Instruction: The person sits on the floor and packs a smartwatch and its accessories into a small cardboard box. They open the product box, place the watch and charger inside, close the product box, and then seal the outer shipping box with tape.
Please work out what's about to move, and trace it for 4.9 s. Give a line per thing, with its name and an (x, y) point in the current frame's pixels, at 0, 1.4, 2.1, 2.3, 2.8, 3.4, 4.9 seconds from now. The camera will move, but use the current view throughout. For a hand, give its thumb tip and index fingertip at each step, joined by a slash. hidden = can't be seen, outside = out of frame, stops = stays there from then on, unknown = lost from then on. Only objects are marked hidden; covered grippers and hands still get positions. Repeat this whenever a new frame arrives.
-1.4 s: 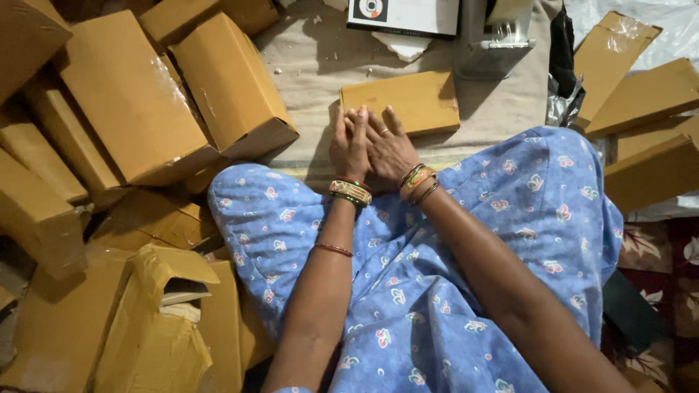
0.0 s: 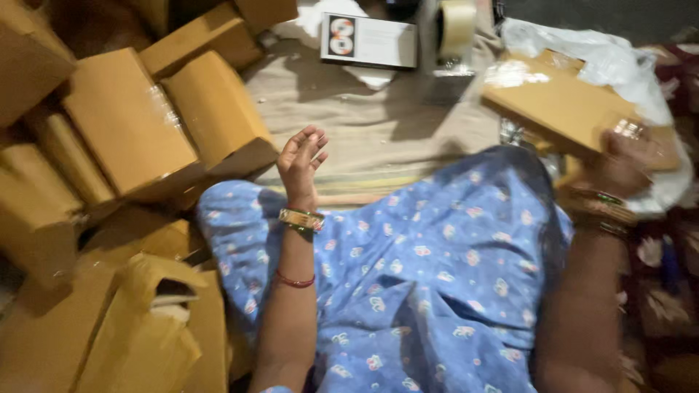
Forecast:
taped brown cardboard box: (559, 105) (532, 77) stops
black ULTRA smartwatch box (lid): (369, 42) (353, 37) (346, 127) (347, 123) (346, 122) (348, 120) (391, 98)
left hand: (311, 138)/(313, 129) (312, 116)/(318, 113) (338, 134)/(341, 140) (338, 143)/(343, 144) (345, 140)/(351, 139) (342, 138)/(346, 136) (360, 125)/(343, 112)
right hand: (576, 137)/(608, 115) (389, 52)/(379, 20) (362, 157)/(380, 124) (359, 172)/(378, 126) (366, 151)/(374, 129) (367, 147)/(372, 125) (381, 144)/(386, 118)

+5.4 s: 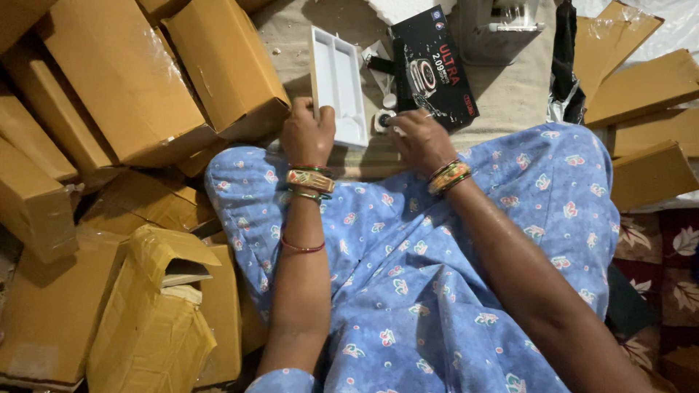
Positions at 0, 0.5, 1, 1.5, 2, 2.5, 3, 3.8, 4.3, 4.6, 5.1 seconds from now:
black ULTRA smartwatch box (lid): (434, 71) (434, 71) (434, 71) (434, 71) (434, 71) (434, 71) (434, 71) (434, 71) (434, 71) (446, 66) (448, 68)
white box tray: (339, 90) (348, 95) (346, 106) (346, 105) (357, 109) (347, 111) (345, 112) (356, 113) stops
smartwatch body: (384, 120) (397, 118) (409, 115) (414, 114) (389, 136) (379, 141) stops
white charger with cable: (389, 99) (389, 99) (389, 99) (389, 99) (389, 99) (389, 99) (381, 113) (387, 118) (356, 103) (363, 93) (363, 93)
black watch strap half: (400, 87) (400, 87) (400, 87) (400, 87) (400, 87) (400, 87) (400, 87) hidden hidden hidden (419, 75)
left hand: (325, 105)/(315, 103) (327, 116)/(322, 102) (330, 103)/(325, 125) (325, 106)/(322, 124) (345, 120)/(343, 126) (335, 130)/(331, 129) (333, 129)/(333, 132) (330, 98)/(341, 97) (341, 101)/(340, 113) (340, 102)/(340, 118) (344, 103)/(342, 118)
right hand: (389, 133)/(388, 120) (393, 119)/(391, 108) (441, 94)/(413, 100) (425, 109)/(413, 95) (392, 134)/(401, 124) (389, 128)/(396, 125) (382, 125)/(381, 111) (384, 120)/(389, 110) (370, 123)/(366, 109) (396, 103)/(398, 68) (412, 116)/(415, 94)

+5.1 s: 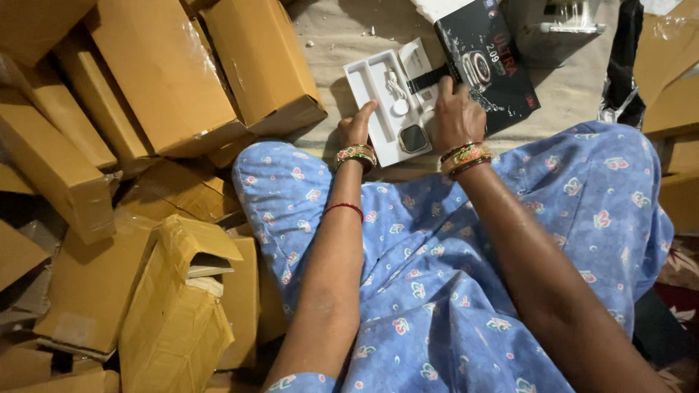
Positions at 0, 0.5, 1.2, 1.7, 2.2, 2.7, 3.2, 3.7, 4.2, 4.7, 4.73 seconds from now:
black ULTRA smartwatch box (lid): (488, 66) (488, 66) (488, 66) (488, 66) (488, 66) (488, 66) (488, 66) (488, 66) (470, 64) (381, 106) (381, 106)
black watch strap half: (452, 76) (400, 94) (378, 109) (365, 133) stops
black watch strap half with buckle: (427, 80) (427, 80) (427, 80) (424, 82) (390, 109) (369, 107) stops
white paper leaflet: (418, 66) (418, 66) (418, 66) (418, 66) (418, 66) (414, 68) (409, 65) (387, 98) stops
left hand: (374, 100)/(372, 115) (355, 89)/(353, 110) (371, 92)/(368, 107) (358, 88)/(368, 95) (347, 91)/(367, 98) (354, 91)/(366, 95) (351, 91)/(367, 93) (351, 91)/(365, 93) (350, 93)/(370, 97) stops
right hand: (444, 115)/(449, 93) (411, 111)/(418, 105) (389, 121)/(376, 109) (426, 99)/(420, 76) (396, 101)/(399, 90) (424, 95)/(430, 73) (427, 84)/(432, 76) (404, 103)/(417, 97) (459, 109)/(506, 60) (373, 145)/(406, 100) (374, 147)/(406, 101)

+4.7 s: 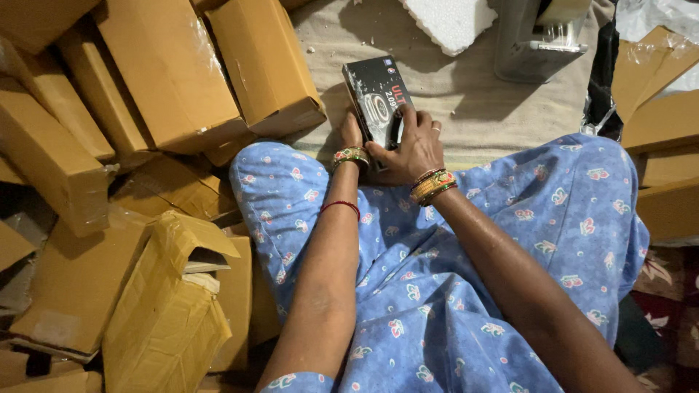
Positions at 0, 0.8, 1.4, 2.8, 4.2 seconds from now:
black ULTRA smartwatch box (lid): (381, 109) (436, 83) (441, 85) (386, 105) (392, 100)
left hand: (349, 102)/(368, 99) (366, 96)/(365, 110) (364, 96)/(372, 106) (354, 100)/(360, 105) (378, 102)/(375, 105)
right hand: (373, 149)/(405, 106) (426, 123)/(446, 89) (422, 126)/(425, 117) (375, 164)/(400, 111) (408, 130)/(446, 93)

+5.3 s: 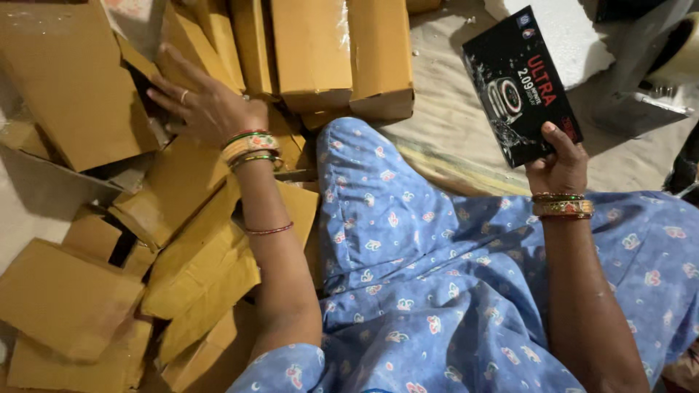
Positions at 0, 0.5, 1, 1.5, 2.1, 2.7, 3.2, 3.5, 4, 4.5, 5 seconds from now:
black ULTRA smartwatch box (lid): (522, 87) (556, 83) (614, 90) (632, 102) (697, 112) outside (651, 103) (664, 111) (649, 111) (676, 171) (620, 151)
small brown shipping box with end flap: (197, 49) (171, 56) (474, 119) (478, 136) (533, 116) (541, 133) (547, 148) (551, 155) (561, 144) (537, 166) (542, 169)
left hand: (243, 98)/(160, 43) (175, 72)/(100, 70) (446, 135)/(429, 124) (523, 155)/(488, 88) (524, 144)/(532, 62) (536, 111)/(509, 74) (546, 148)/(543, 118) (539, 125)/(537, 120) (550, 149)/(541, 117) (509, 154)/(537, 119) (511, 156)/(546, 128)
right hand: (545, 126)/(547, 110) (594, 118)/(584, 95) (661, 125)/(645, 111) (688, 131)/(673, 115) outside outside outside/(696, 104) outside outside outside (627, 162)/(637, 133)

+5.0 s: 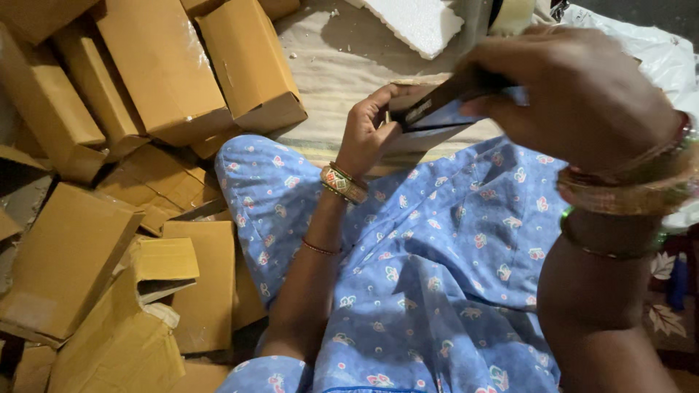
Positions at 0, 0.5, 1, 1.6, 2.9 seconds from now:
black ULTRA smartwatch box (lid): (453, 100) (413, 97) (407, 94) hidden hidden
small brown shipping box with end flap: (424, 131) (411, 110) (406, 108) (409, 112) (416, 111)
left hand: (394, 126)/(414, 91) (366, 97)/(382, 80) (376, 100)/(373, 92) (376, 111)/(387, 88) (396, 108)/(398, 98)
right hand: (466, 107)/(463, 79) (461, 58)/(462, 45) (441, 78)/(442, 69) (438, 88)/(435, 68) (442, 102)/(441, 76)

